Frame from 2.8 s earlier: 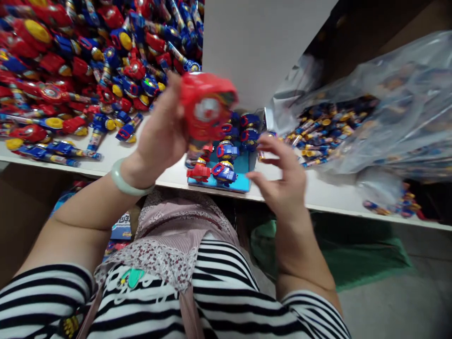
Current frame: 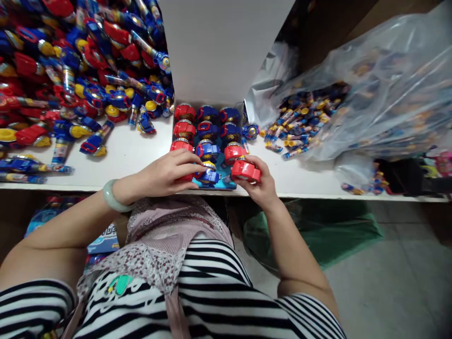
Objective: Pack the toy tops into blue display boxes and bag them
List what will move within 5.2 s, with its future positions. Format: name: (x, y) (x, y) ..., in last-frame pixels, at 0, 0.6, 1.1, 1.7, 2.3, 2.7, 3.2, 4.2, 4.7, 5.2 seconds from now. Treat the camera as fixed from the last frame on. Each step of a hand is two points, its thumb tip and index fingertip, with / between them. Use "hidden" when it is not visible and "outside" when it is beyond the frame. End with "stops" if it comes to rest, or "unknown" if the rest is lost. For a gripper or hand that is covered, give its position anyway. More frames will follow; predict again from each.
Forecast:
red toy top: (245, 171) (280, 157) hidden hidden (265, 164) stops
red toy top: hidden hidden hidden (39, 93) (268, 123) (246, 173) (235, 175) stops
blue display box: (208, 146) (208, 146) (208, 146) (208, 146) (208, 146) (208, 146) (208, 146) (212, 139) (212, 140) (216, 135)
left hand: (196, 182)/(206, 171) (87, 113)/(86, 102) (103, 112)/(96, 104) (50, 87)/(47, 91) (147, 149)/(150, 126) (206, 183)/(211, 168) outside (180, 149)/(176, 124) (180, 151)/(183, 129) (183, 156)/(177, 124)
right hand: (235, 181)/(243, 157) (261, 158)/(273, 146) unknown

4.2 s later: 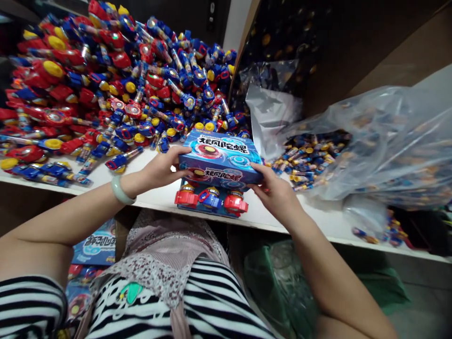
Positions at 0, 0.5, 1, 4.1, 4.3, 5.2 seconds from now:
blue display box: (218, 168) (217, 168) (222, 164) (177, 172) (189, 169) (209, 175)
left hand: (189, 174)/(189, 153) (188, 175)/(194, 158) (190, 180)/(190, 154) (152, 224)/(155, 211) (181, 234)/(189, 220) (143, 216)/(151, 217)
right hand: (251, 184)/(248, 165) (250, 187)/(248, 169) (246, 187)/(250, 168) (228, 161)/(228, 157) (237, 174)/(237, 170) unknown

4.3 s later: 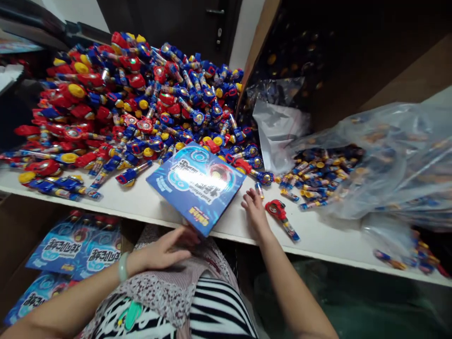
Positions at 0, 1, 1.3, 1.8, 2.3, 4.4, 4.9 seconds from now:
blue display box: (198, 186) (218, 191) (218, 191) (218, 191) (218, 191) (218, 191) (219, 198)
clear plastic bag: hidden hidden (276, 135) (249, 125) (216, 154) (218, 134) (220, 137)
left hand: (190, 257)/(198, 240) (151, 233)/(157, 233) (145, 224)/(153, 221) (188, 140)/(191, 123) unknown

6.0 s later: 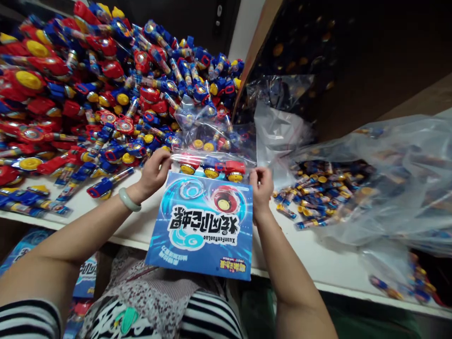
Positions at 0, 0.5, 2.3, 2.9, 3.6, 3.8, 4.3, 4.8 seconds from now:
blue display box: (203, 221) (203, 221) (203, 221) (203, 221) (203, 221) (203, 221) (203, 221) (187, 225)
clear plastic bag: (212, 141) (213, 154) (204, 185) (190, 229) (189, 225) (188, 228) (184, 249) (167, 258)
left hand: (171, 160)/(172, 162) (155, 222)/(159, 226) (148, 214)/(152, 215) (130, 263)/(131, 251) (138, 271)/(147, 263) (139, 270)/(147, 263) (101, 272)/(104, 263) (65, 266)/(85, 266)
right hand: (253, 172)/(251, 173) (253, 245)/(249, 243) (235, 244)/(231, 236) (221, 283)/(222, 271) (213, 280)/(208, 277) (212, 276)/(208, 274) (244, 310)/(248, 297) (253, 302)/(261, 310)

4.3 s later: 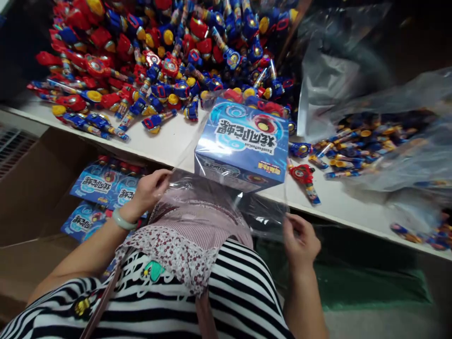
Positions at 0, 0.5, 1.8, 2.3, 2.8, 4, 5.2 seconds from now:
blue display box: (244, 141) (244, 145) (240, 154) (240, 154) (240, 154) (240, 154) (243, 139)
clear plastic bag: (234, 169) (232, 161) (229, 170) (228, 169) (230, 171) (234, 166) (244, 140)
left hand: (169, 179)/(170, 174) (157, 156)/(162, 167) (159, 183)/(161, 176) (159, 180)/(157, 177) (153, 178)/(159, 173) (176, 187)/(183, 160) (200, 147)/(200, 145)
right hand: (284, 217)/(286, 212) (302, 199)/(302, 213) (339, 232)/(339, 228) unknown

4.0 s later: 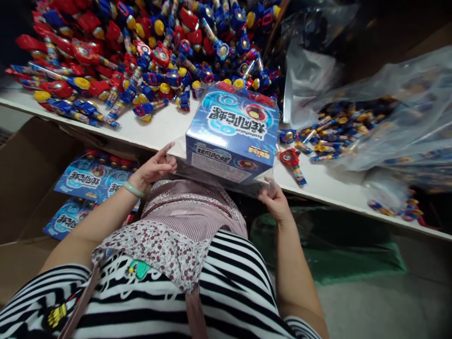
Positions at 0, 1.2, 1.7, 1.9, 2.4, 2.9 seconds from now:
blue display box: (233, 132) (235, 122) (233, 120) (208, 114) outside (3, 220)
clear plastic bag: (228, 148) (236, 125) (233, 119) (203, 110) outside (31, 216)
left hand: (172, 169)/(178, 144) (194, 134)/(194, 132) (213, 81)/(208, 90) (184, 66)/(183, 78) outside (11, 203)/(6, 209)

